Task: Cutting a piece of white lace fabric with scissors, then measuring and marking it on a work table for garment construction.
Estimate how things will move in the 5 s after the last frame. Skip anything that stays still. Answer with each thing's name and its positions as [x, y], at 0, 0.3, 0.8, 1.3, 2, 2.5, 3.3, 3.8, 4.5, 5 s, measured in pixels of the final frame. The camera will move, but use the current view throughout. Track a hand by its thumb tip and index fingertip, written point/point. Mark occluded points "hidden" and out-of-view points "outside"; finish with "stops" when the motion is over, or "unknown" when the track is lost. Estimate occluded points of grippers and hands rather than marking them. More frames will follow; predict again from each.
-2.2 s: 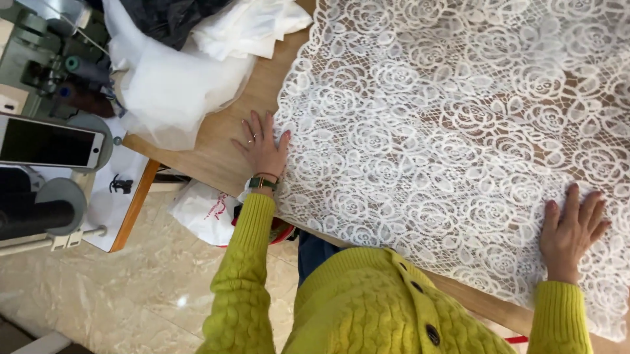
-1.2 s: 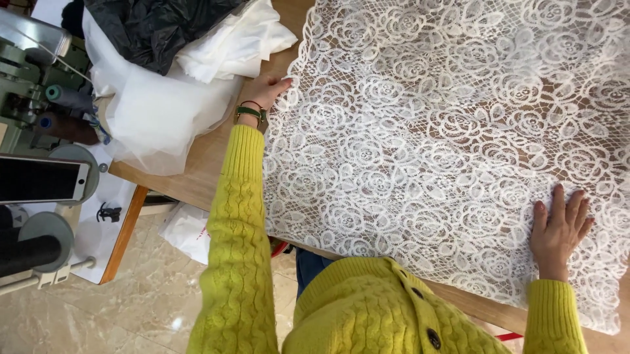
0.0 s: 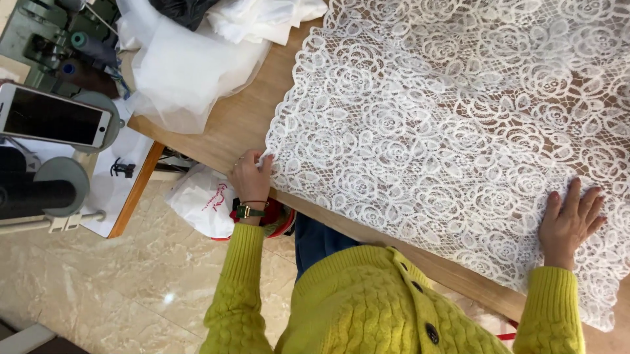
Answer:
large white lace fabric: [453, 123] [450, 127] [470, 148] [475, 145] stops
long clear ruler with red markings: hidden hidden hidden hidden outside outside outside outside outside [313, 116]
left hand: [271, 156]/[263, 159] [263, 159]/[260, 164] [276, 159]/[263, 148] [275, 155]/[270, 144] [341, 186]/[325, 157] [379, 209]/[371, 177] [401, 222]/[400, 196] [406, 223]/[405, 199] [412, 228]/[413, 202] [358, 212]/[373, 210]
right hand: [557, 191]/[581, 177] [556, 194]/[577, 181] [581, 240]/[613, 234] [588, 266]/[611, 260] [600, 270]/[623, 267] outside outside outside outside [385, 258]/[388, 244]

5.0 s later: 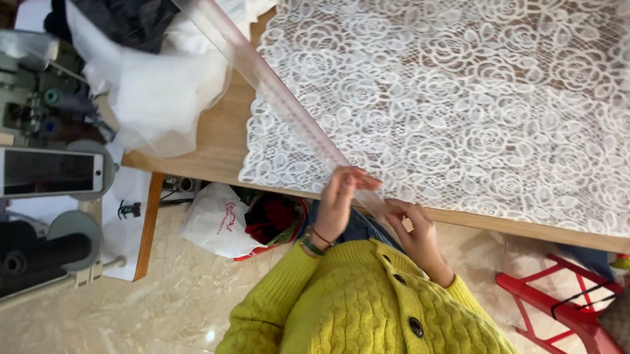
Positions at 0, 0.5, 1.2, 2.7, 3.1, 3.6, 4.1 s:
large white lace fabric: [453, 98] [453, 98] [453, 98] [453, 98] [453, 98] [429, 101] [464, 82]
long clear ruler with red markings: [276, 93] [267, 122] [266, 134] [397, 68] [494, 111] [507, 126] [406, 105]
left hand: [348, 177]/[363, 171] [254, 203]/[257, 212] [261, 201]/[262, 214] [396, 137]/[411, 147] [435, 156]/[449, 157] [263, 105]/[251, 102] [295, 110]/[283, 96]
right hand: [389, 216]/[388, 202] [358, 214]/[353, 200] [342, 215]/[334, 203] [401, 227]/[399, 217] [412, 214]/[404, 201] [469, 204]/[457, 197] [426, 223]/[425, 211]

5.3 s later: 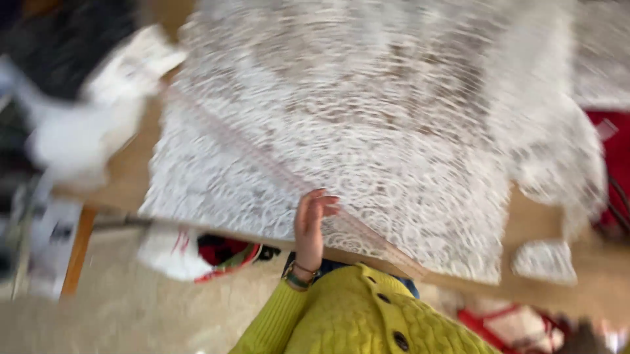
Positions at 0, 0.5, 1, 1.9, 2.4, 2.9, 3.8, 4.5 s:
large white lace fabric: [345, 138] [345, 138] [345, 138] [345, 138] [345, 138] [345, 138] [259, 110] [267, 106]
long clear ruler with red markings: [290, 179] [273, 200] [233, 226] [169, 222] [172, 212] [297, 94] [334, 73] [334, 73]
blue pen: hidden hidden hidden [324, 112] [275, 129] [291, 115] [264, 102] [271, 102]
left hand: [315, 204]/[322, 192] [294, 213]/[294, 203] [245, 228]/[248, 221] [173, 219]/[175, 217] [177, 209]/[181, 202] [163, 198]/[158, 187] [147, 208]/[145, 211] [155, 205]/[155, 208]

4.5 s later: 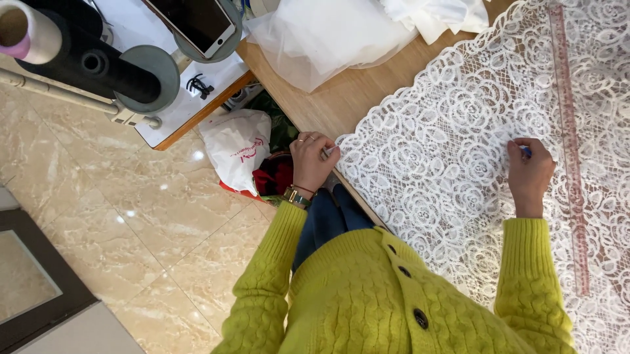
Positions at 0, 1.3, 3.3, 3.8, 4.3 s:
large white lace fabric: [512, 148] [527, 206] [526, 219] [526, 225] [523, 230]
blue pen: [527, 151] [562, 331] hidden hidden outside
left hand: [336, 149]/[333, 151] [348, 146]/[341, 140] [341, 150]/[339, 140] [328, 161]/[326, 154] [392, 169]/[391, 144]
right hand: [513, 143]/[513, 144] [547, 312]/[567, 314] unknown

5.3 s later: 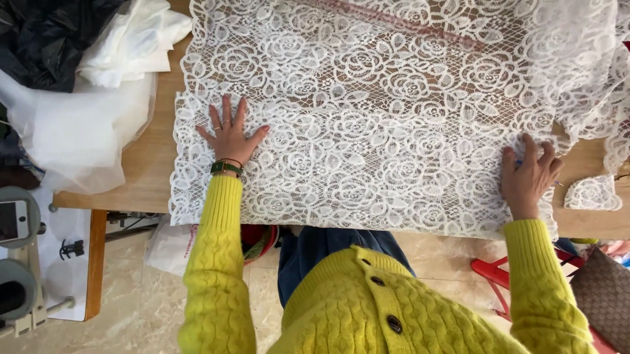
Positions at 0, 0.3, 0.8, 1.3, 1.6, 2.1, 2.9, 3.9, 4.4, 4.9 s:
large white lace fabric: [369, 103] [371, 103] [364, 99] [364, 82] [364, 82] [364, 82] [364, 82] [336, 83] stops
blue pen: [532, 168] [519, 131] [539, 116] [514, 131] [513, 136] [394, 113] [222, 80] stops
left hand: [268, 126]/[242, 98] [279, 112]/[273, 102] [262, 93]/[257, 92] [296, 106]/[273, 81] [275, 141]/[254, 118] [217, 189]/[194, 171] [206, 191]/[183, 174] [167, 220]/[167, 213] [171, 213]/[165, 211] [172, 209]/[168, 214]
right hand: [510, 149]/[525, 136] [498, 132]/[506, 113] [513, 120]/[520, 118] [505, 112]/[506, 102] [507, 117]/[505, 106] [481, 110]/[478, 100] [206, 83]/[202, 65] [205, 76]/[204, 77] [217, 81]/[219, 81] [214, 76]/[214, 76]

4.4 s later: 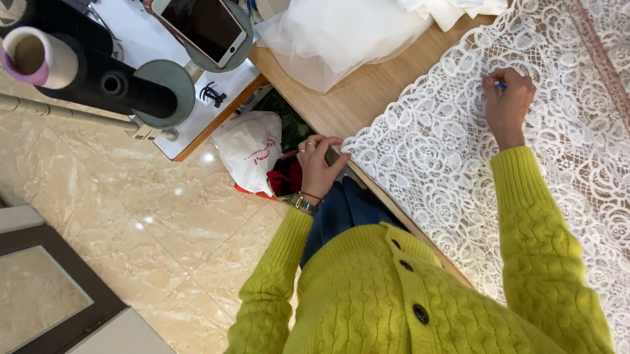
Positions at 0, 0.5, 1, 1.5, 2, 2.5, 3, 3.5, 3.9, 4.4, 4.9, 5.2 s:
large white lace fabric: [517, 148] [520, 145] [519, 143] [522, 138] [525, 137] [526, 139] [519, 135] [515, 148] [513, 159] [515, 161] [513, 162] [516, 155]
blue pen: [501, 85] [504, 84] [512, 81] [501, 80] [504, 83] [504, 85] [501, 84] [458, 255] [471, 268] [467, 275] [491, 237] [523, 112]
left hand: [350, 153]/[342, 144] [353, 150]/[341, 149] [348, 144]/[344, 146] [353, 142]/[346, 147] [344, 142]/[342, 148] [357, 144]/[355, 148] [346, 154]/[343, 152] [333, 172]/[328, 161] [343, 178]/[334, 155] [339, 175]/[327, 153] [348, 178]/[348, 167] [347, 157]/[342, 159]
right hand: [486, 77]/[488, 79] [493, 72]/[495, 74] [512, 65]/[511, 66] [503, 58]/[504, 67] [494, 65]/[498, 70] [491, 71]/[495, 71] [476, 79]/[487, 83] [429, 266]/[414, 260] [442, 282]/[442, 280] [441, 285]/[441, 289] [468, 239]/[457, 244] [507, 99]/[508, 98]

